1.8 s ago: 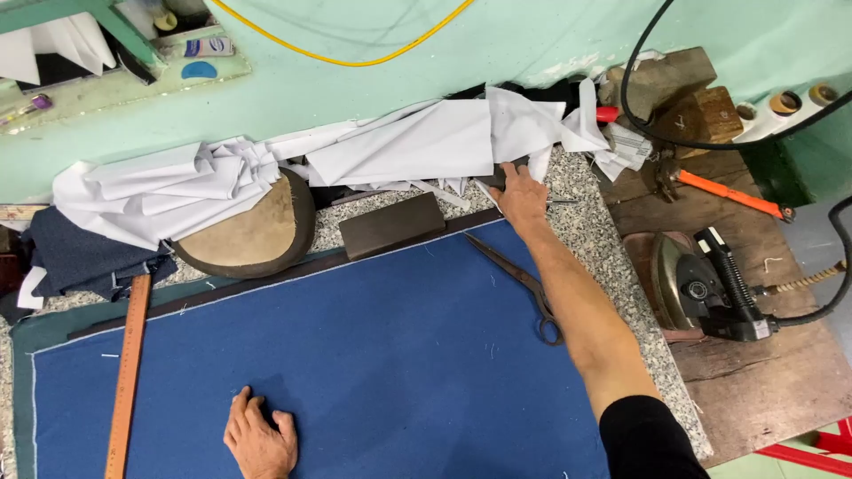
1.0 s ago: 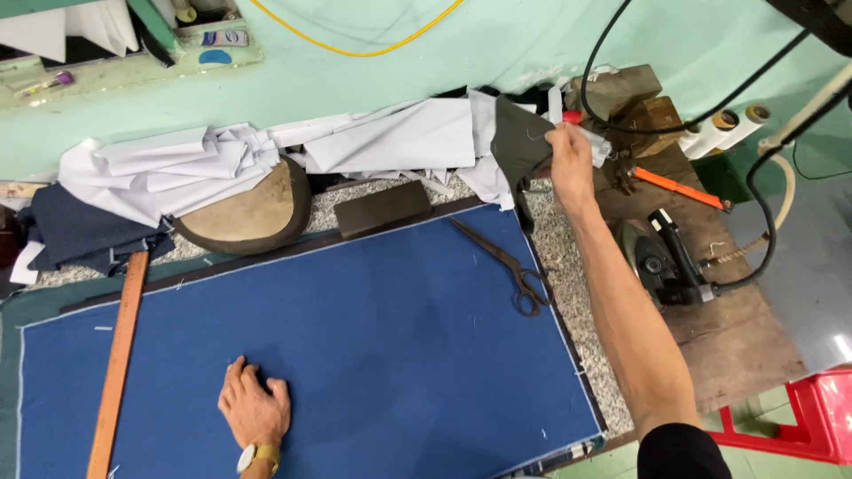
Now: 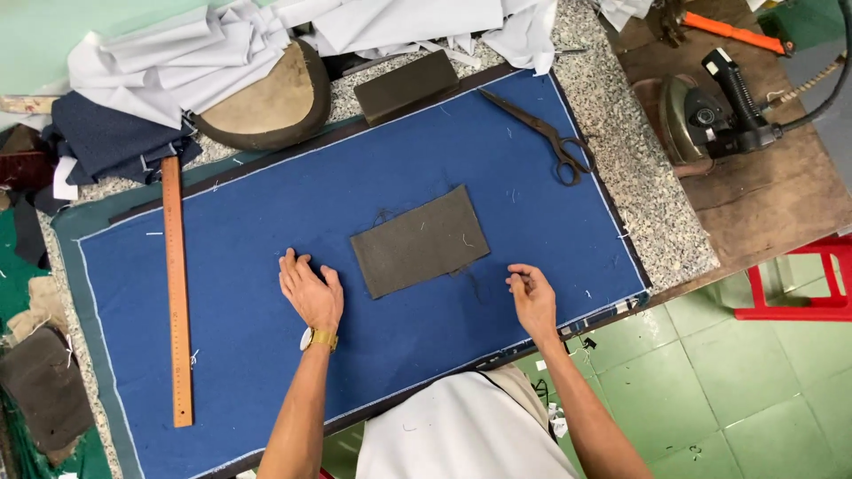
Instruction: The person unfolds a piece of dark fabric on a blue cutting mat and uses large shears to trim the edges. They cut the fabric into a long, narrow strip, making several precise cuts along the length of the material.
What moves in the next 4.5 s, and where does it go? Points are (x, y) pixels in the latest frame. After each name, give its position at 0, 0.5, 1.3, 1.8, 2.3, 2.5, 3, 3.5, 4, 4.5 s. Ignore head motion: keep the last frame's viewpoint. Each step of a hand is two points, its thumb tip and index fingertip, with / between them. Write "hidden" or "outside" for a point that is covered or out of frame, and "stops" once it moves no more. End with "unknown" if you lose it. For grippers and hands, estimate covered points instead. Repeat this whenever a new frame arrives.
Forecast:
dark grey fabric strip: (419, 242) (418, 243) (409, 245) (414, 256) (410, 244) (406, 245) (400, 242) (395, 234) (399, 260) (401, 261)
left hand: (324, 269)/(311, 260) (376, 278)/(370, 282) (322, 249)/(335, 275) (315, 243)/(335, 254) (471, 301)/(444, 281) (448, 292)/(446, 277) (341, 269)/(346, 264) (225, 298)/(230, 292) (256, 318)/(245, 318) (246, 321)/(250, 326)
right hand: (515, 277)/(511, 269) (472, 257)/(478, 251) (460, 214)/(460, 215) (465, 248)/(464, 253) (458, 259)/(456, 256) (450, 264)/(446, 262) (474, 275)/(480, 263) (558, 194)/(557, 182) (563, 218)/(568, 212) (557, 214)/(566, 217)

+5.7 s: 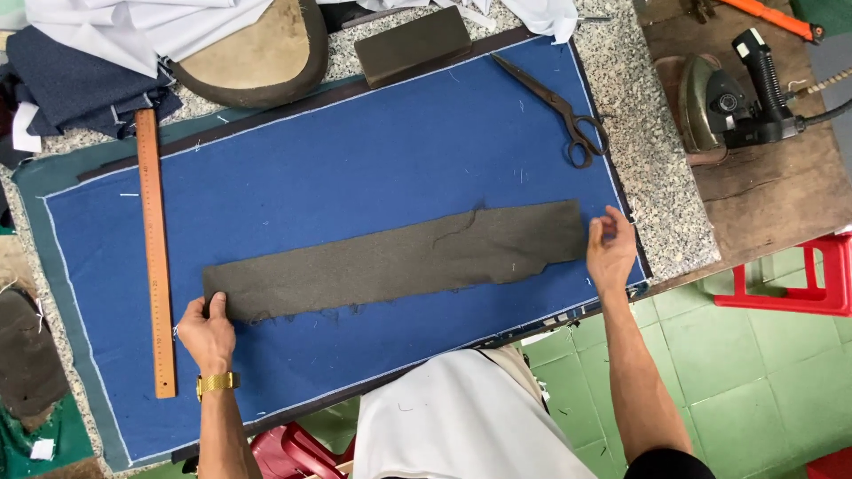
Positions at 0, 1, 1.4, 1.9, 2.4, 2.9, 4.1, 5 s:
large black shears: (558, 105) (558, 105) (558, 105) (558, 105) (558, 105) (558, 105) (559, 108) (438, 304)
left hand: (218, 293)/(216, 298) (228, 283)/(196, 275) (303, 265)/(262, 250) (284, 262)/(239, 252) (303, 258)/(259, 242) (333, 255)/(294, 237) (333, 255)/(294, 235) (221, 348)/(201, 345)
right hand: (596, 220)/(607, 206) (507, 236)/(511, 212) (430, 281)/(424, 247) (527, 234)/(549, 203) (473, 250)/(485, 210) (547, 211)/(570, 179) (581, 147)/(576, 126) (480, 320)/(452, 307)

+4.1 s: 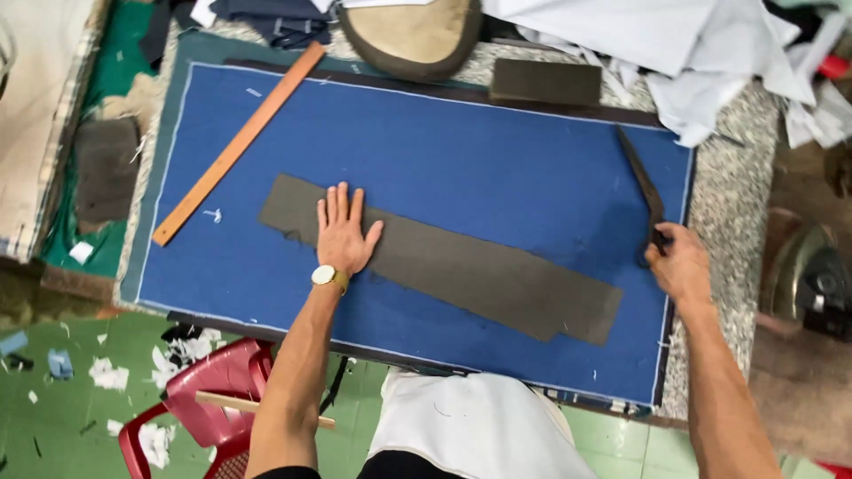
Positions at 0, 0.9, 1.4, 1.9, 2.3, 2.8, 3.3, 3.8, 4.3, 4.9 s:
large black shears: (650, 200) (446, 308) (344, 270) (329, 258) (319, 243) (292, 243) (335, 251) (422, 298) (374, 277) (367, 269)
left hand: (380, 221)/(359, 188) (252, 247)/(239, 236) (276, 248)/(276, 249) (274, 251)/(273, 252) (247, 209)/(245, 203) (251, 210)/(251, 212) (233, 241)/(236, 242) (297, 347)/(289, 361) (314, 256)/(312, 255) (312, 255)/(312, 259)
right hand: (652, 246)/(658, 224) (475, 343)/(456, 320) (367, 295)/(379, 283) (354, 287)/(364, 270) (337, 256)/(356, 262) (316, 256)/(325, 268) (372, 269)/(369, 287) (458, 329)/(449, 321) (400, 303)/(413, 290) (390, 301)/(400, 280)

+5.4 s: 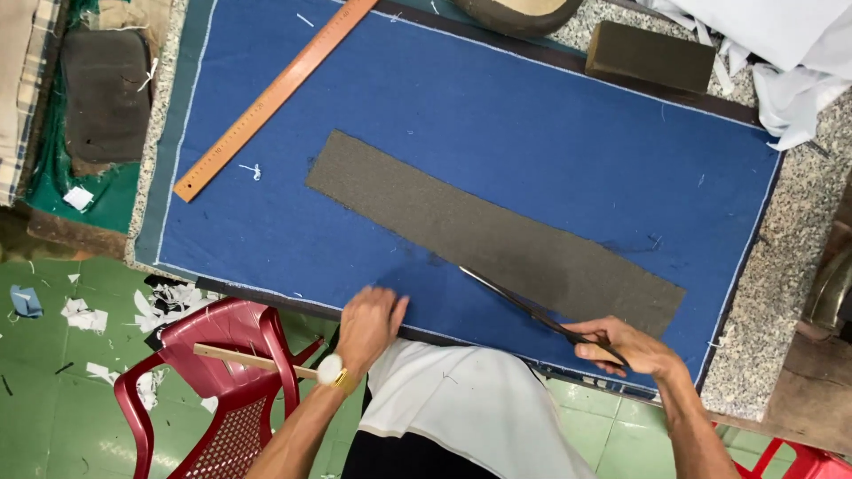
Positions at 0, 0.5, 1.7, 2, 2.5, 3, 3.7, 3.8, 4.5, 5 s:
large black shears: (543, 319) (509, 294) (478, 273) (474, 272) (475, 271) (487, 294) (565, 323) (567, 338) (684, 375) (750, 341)
left hand: (405, 306)/(391, 315) (430, 261)/(425, 265) (403, 249)/(400, 256) (391, 243)/(383, 238) (384, 245)/(383, 245) (380, 282)/(374, 287) (422, 278)/(420, 260) (436, 279)/(436, 257) (502, 325)/(493, 307) (600, 389)/(592, 372)
right hand: (567, 349)/(559, 332) (535, 328)/(531, 307) (501, 306)/(498, 286) (494, 302)/(494, 287) (494, 301)/(495, 284) (505, 322)/(501, 302) (587, 372)/(578, 348) (586, 387)/(575, 363) (707, 427)/(681, 391) (799, 389)/(757, 356)

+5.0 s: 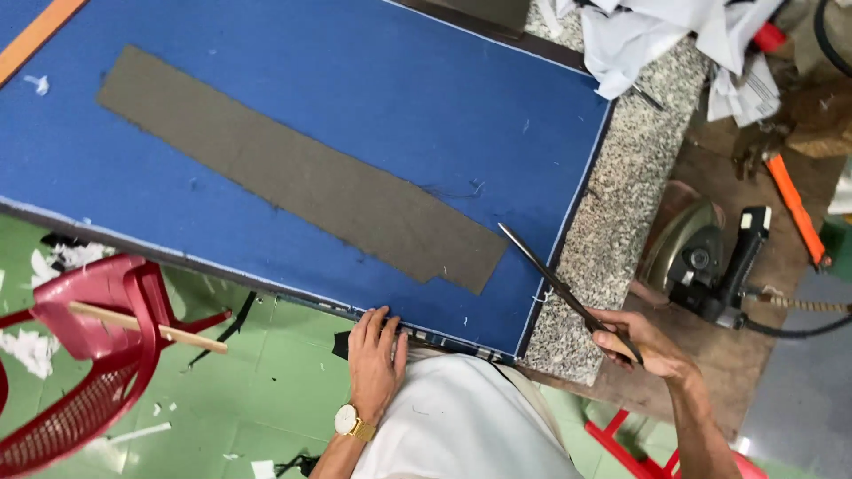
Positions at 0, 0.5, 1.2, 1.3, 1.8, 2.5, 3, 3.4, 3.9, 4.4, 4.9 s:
large black shears: (564, 293) (540, 309) (540, 309) (542, 309) (554, 320) (578, 316) (564, 307) (562, 300) (564, 299) (542, 289) (534, 284)
left hand: (402, 334)/(397, 317) (434, 331)/(426, 317) (492, 334)/(479, 296) (502, 326)/(493, 287) (502, 335)/(493, 291) (460, 323)/(447, 287) (484, 337)/(479, 300) stops
right hand: (593, 338)/(576, 311) (577, 346)/(553, 319) (574, 340)/(558, 315) (574, 341)/(556, 318) (577, 360)/(565, 331) (612, 359)/(593, 331) (589, 348)/(581, 322) (579, 344)/(577, 311) (585, 338)/(576, 310) (559, 330)/(558, 301) (554, 323)/(553, 301)

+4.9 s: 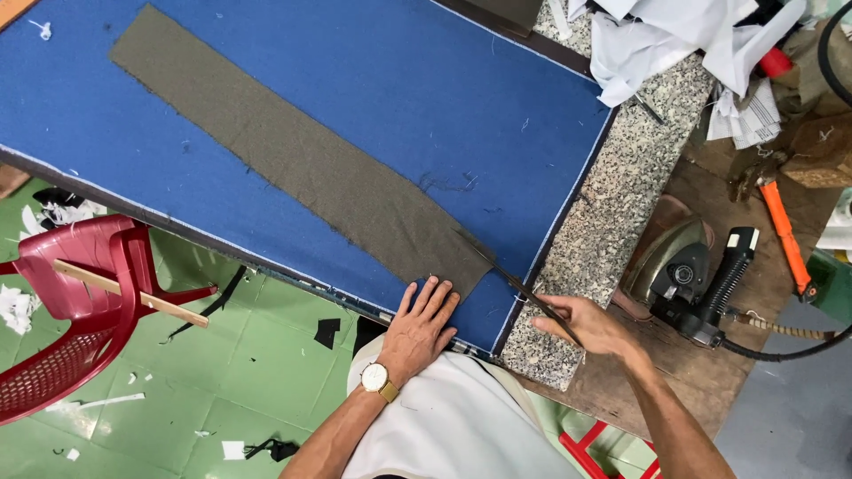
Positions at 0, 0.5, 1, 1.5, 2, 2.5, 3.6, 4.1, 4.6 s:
large black shears: (516, 285) (501, 268) (482, 252) (469, 241) (448, 227) (434, 214) (387, 183) (366, 171) (352, 163)
right hand: (532, 325)/(534, 304) (526, 315)/(526, 291) (496, 293)/(502, 272) (481, 278)/(486, 264) (458, 265)/(464, 253) (442, 251)/(449, 247) (391, 216)/(400, 222) (369, 208)/(381, 209) (346, 189)/(362, 194)

